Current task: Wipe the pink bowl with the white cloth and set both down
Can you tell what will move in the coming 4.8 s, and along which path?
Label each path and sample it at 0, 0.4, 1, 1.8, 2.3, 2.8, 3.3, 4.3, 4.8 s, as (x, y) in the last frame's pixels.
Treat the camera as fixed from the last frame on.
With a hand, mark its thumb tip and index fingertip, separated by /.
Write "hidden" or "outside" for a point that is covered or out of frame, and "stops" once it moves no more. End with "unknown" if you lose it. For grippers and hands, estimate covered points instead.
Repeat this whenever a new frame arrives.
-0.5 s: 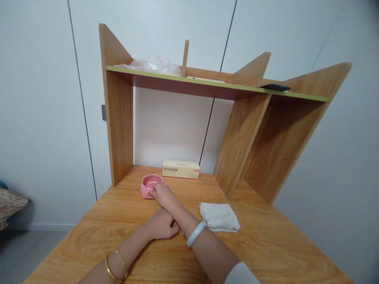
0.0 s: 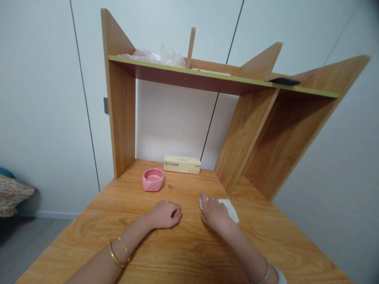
white cloth: (223, 211) (173, 187) (150, 203) (150, 203) (150, 203) (150, 203) (150, 203) (150, 203) (173, 204)
left hand: (178, 215)/(174, 219) (184, 233)/(184, 236) unknown
right hand: (205, 212)/(202, 196) (180, 196)/(175, 188) (151, 192)/(152, 187) (189, 201)/(188, 190) (189, 201)/(188, 190) (189, 201)/(187, 191) (189, 201)/(187, 191) (162, 215)/(162, 199) (188, 198)/(183, 197)

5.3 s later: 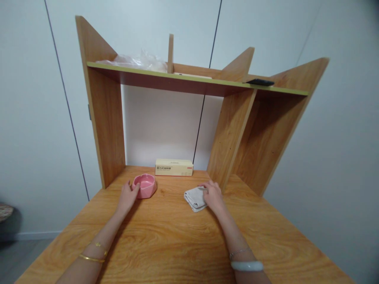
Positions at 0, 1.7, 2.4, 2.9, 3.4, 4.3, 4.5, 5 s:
pink bowl: (144, 186) hidden (169, 193) (169, 192) (167, 194) (173, 200) stops
white cloth: (196, 198) (198, 197) (201, 203) (200, 202) (185, 192) (188, 189) (186, 189) (183, 190)
right hand: (207, 192)/(199, 187) (178, 200)/(175, 197) (174, 203)/(170, 202) (180, 195)/(183, 195) (181, 195)/(186, 188) (182, 194)/(185, 180) stops

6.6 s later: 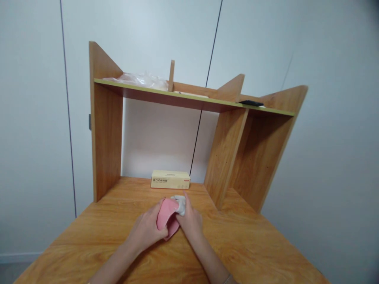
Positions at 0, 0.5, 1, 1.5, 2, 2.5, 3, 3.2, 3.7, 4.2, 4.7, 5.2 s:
pink bowl: (168, 218) (169, 210) (167, 217) (168, 220) (166, 215) (166, 218) (166, 221) (166, 213) (167, 217) (168, 219) (165, 212) (167, 216)
white cloth: (179, 204) (180, 213) (179, 204) (177, 205) (178, 212) (179, 208) (177, 206) (179, 211) (179, 206) (179, 206) (177, 214) (177, 213)
left hand: (163, 228)/(165, 199) (167, 222)/(159, 197) (166, 226)/(163, 201) (163, 230)/(166, 203) (166, 223)/(161, 199) (164, 227)/(162, 201) (163, 224)/(161, 197) (167, 221)/(157, 196) (162, 223)/(161, 200) (164, 227)/(163, 199) (165, 220)/(160, 199) (165, 224)/(163, 198)

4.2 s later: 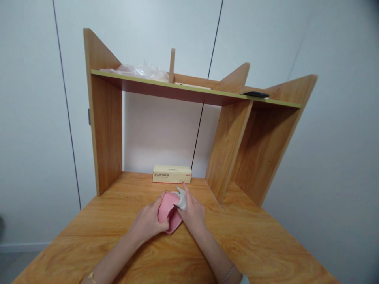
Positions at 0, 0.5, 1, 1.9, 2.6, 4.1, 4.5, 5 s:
pink bowl: (170, 212) (167, 206) (169, 209) (168, 207) (170, 211) (170, 208) (168, 213) (168, 205)
white cloth: (181, 200) (179, 207) (179, 207) (178, 206) hidden hidden (179, 201) (178, 209)

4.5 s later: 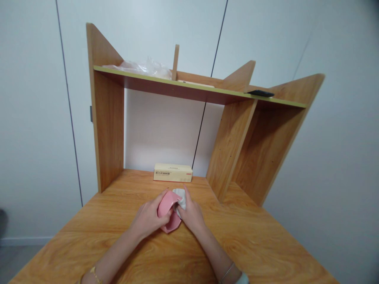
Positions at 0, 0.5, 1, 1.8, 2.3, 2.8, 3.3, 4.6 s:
pink bowl: (169, 211) (169, 203) (170, 207) (169, 201) (170, 207) (170, 211) (169, 202) (171, 202)
white cloth: (180, 199) (179, 207) (180, 203) (179, 207) (180, 203) (181, 199) (180, 208) (181, 206)

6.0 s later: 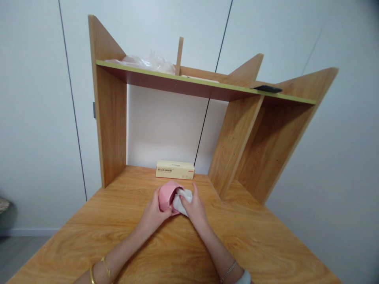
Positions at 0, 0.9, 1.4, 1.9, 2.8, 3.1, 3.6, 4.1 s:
pink bowl: (171, 196) (176, 205) (165, 198) (159, 192) (201, 198) (213, 200) stops
white cloth: (182, 201) (187, 194) (194, 200) (179, 238) (171, 240) (171, 240) (171, 240) (176, 238)
left hand: (171, 207)/(162, 188) (174, 215)/(172, 189) (160, 198)/(159, 193) (154, 190)/(154, 195) (164, 194)/(167, 199) (165, 196)/(167, 201) (167, 203)/(167, 208) (170, 216)/(168, 222)
right hand: (182, 197)/(192, 185) (186, 196)/(189, 178) (197, 194)/(196, 192) (190, 232)/(188, 233) unknown

